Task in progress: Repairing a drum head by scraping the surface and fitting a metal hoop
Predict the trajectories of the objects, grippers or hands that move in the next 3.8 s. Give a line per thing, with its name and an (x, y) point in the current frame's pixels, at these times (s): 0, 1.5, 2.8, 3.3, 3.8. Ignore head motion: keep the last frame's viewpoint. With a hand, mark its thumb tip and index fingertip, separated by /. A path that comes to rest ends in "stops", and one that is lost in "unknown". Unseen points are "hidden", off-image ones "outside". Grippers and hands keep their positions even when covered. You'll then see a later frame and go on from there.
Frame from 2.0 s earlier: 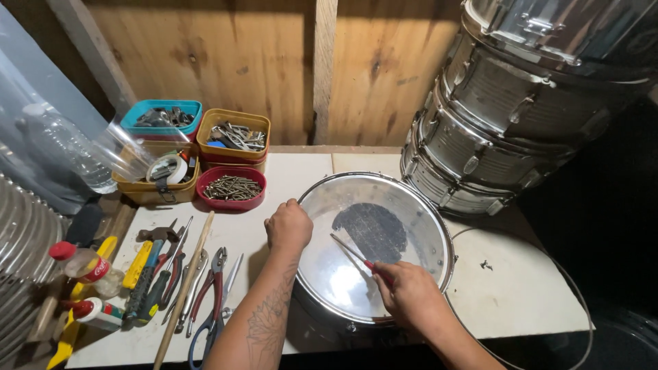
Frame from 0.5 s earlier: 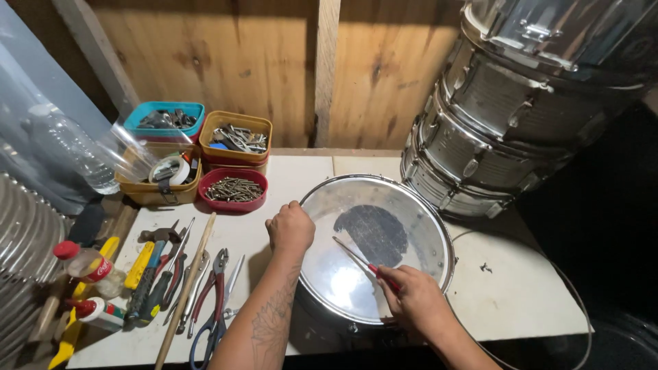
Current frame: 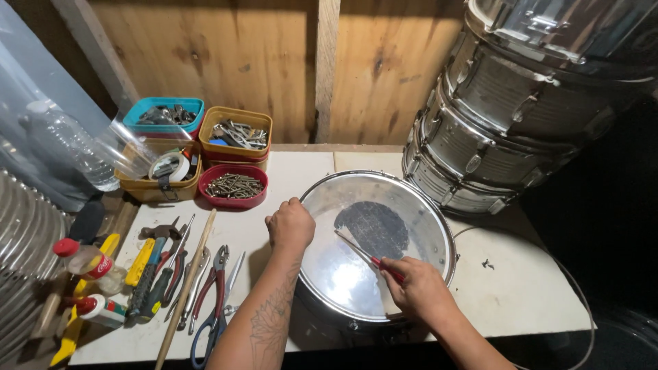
red-handled screwdriver: (371, 259) (379, 253) (381, 254) (386, 252) (414, 263)
left hand: (296, 213)/(298, 208) (296, 213)/(297, 208) (298, 212)/(298, 207) (300, 208)/(302, 203) (359, 227)/(360, 223)
right hand: (382, 274)/(380, 262) (389, 270)/(386, 258) (393, 269)/(388, 258) (398, 264)/(394, 260) (434, 278)/(426, 271)

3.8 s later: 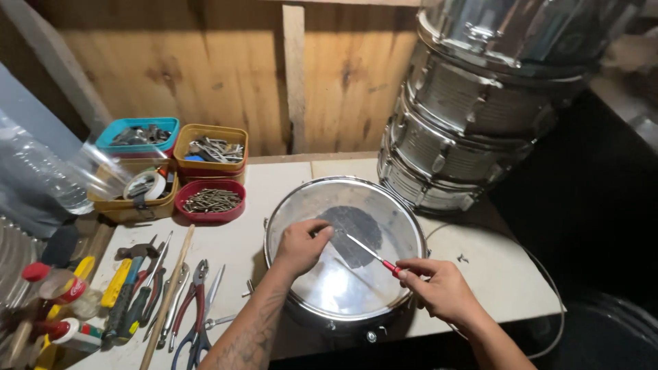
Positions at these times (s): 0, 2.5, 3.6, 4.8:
red-handled screwdriver: (381, 260) outside (352, 249) (349, 247)
left hand: (330, 230)/(332, 227) (478, 214)/(466, 219) (291, 211)/(284, 202) (295, 212)/(282, 199)
right hand: (400, 273)/(394, 267) outside (364, 260)/(358, 252) (362, 259)/(355, 250)

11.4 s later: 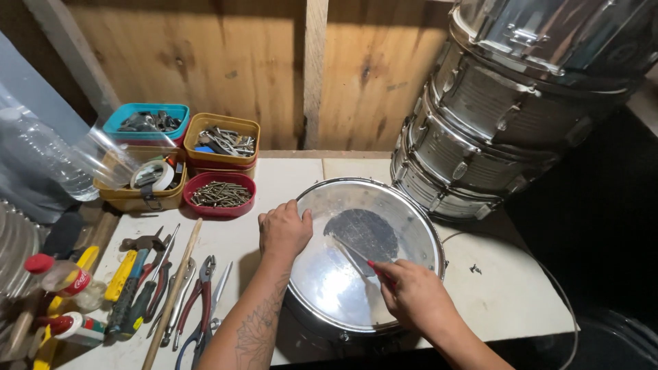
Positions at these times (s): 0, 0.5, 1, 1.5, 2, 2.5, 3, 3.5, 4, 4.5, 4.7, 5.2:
red-handled screwdriver: (368, 262) (366, 260) (363, 254) (368, 261) (365, 252) (363, 243) (363, 257) (361, 253) (388, 254) (303, 272) (302, 268) (315, 268)
left hand: (308, 211)/(296, 212) (308, 211)/(296, 212) (309, 212)/(296, 212) (309, 211)/(296, 212) (309, 212)/(296, 212) (309, 211)/(296, 213) (309, 211)/(296, 212) (308, 211)/(296, 213) (335, 246)/(328, 261) (309, 300)/(302, 285) (293, 305)/(286, 271) (307, 296)/(307, 272)
right hand: (380, 281)/(372, 265) (379, 277)/(369, 262) (375, 267)/(366, 256) (382, 278)/(372, 265) (377, 263)/(366, 253) (377, 262)/(368, 247) (378, 270)/(367, 260) (370, 264)/(362, 256) (392, 287)/(391, 263) (360, 330)/(351, 309) (352, 301)/(350, 280) (329, 333)/(334, 289)

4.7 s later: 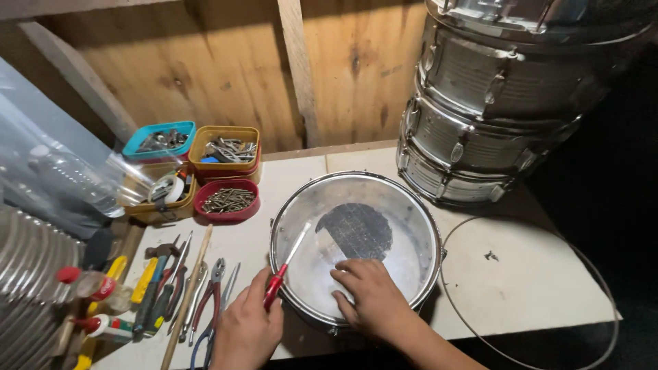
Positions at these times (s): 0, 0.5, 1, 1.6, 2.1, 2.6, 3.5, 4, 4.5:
red-handled screwdriver: (285, 266) (297, 265) (299, 254) (291, 256) (294, 249) (289, 255) (293, 247) (290, 257) (293, 251)
left hand: (276, 303)/(270, 270) (287, 294)/(290, 270) (290, 280)/(293, 259) (278, 280)/(285, 259) (281, 272)/(286, 253) (274, 275)/(278, 258) (281, 268)/(285, 249) (277, 278)/(285, 260) (282, 272)/(289, 255)
right hand: (333, 297)/(331, 276) (312, 329)/(317, 285) stops

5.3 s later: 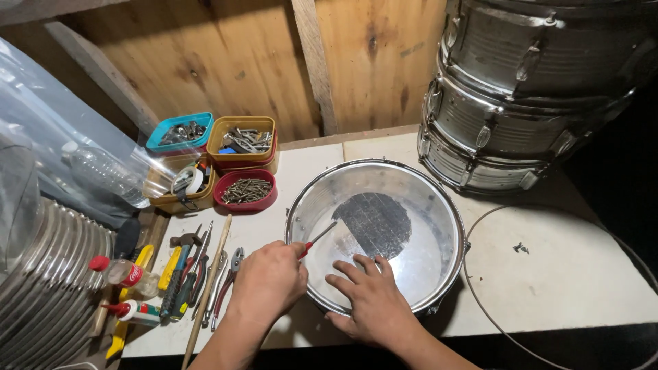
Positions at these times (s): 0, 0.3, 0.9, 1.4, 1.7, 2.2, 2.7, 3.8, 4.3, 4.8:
left hand: (298, 267)/(305, 248) (300, 269)/(304, 250) (295, 269)/(299, 244) (293, 266)/(303, 249) (296, 264)/(305, 247) (296, 265)/(304, 246) (300, 267)/(307, 249) (307, 272)/(313, 251) (327, 276)/(314, 260) (311, 270)/(313, 242)
right hand: (328, 319)/(328, 278) (329, 318)/(328, 278) (330, 320)/(329, 281) (330, 318)/(329, 279) (330, 319)/(329, 280) (330, 319)/(329, 280) (330, 319)/(329, 279) (330, 317)/(329, 278) (329, 316)/(330, 278) (317, 311)/(321, 270)

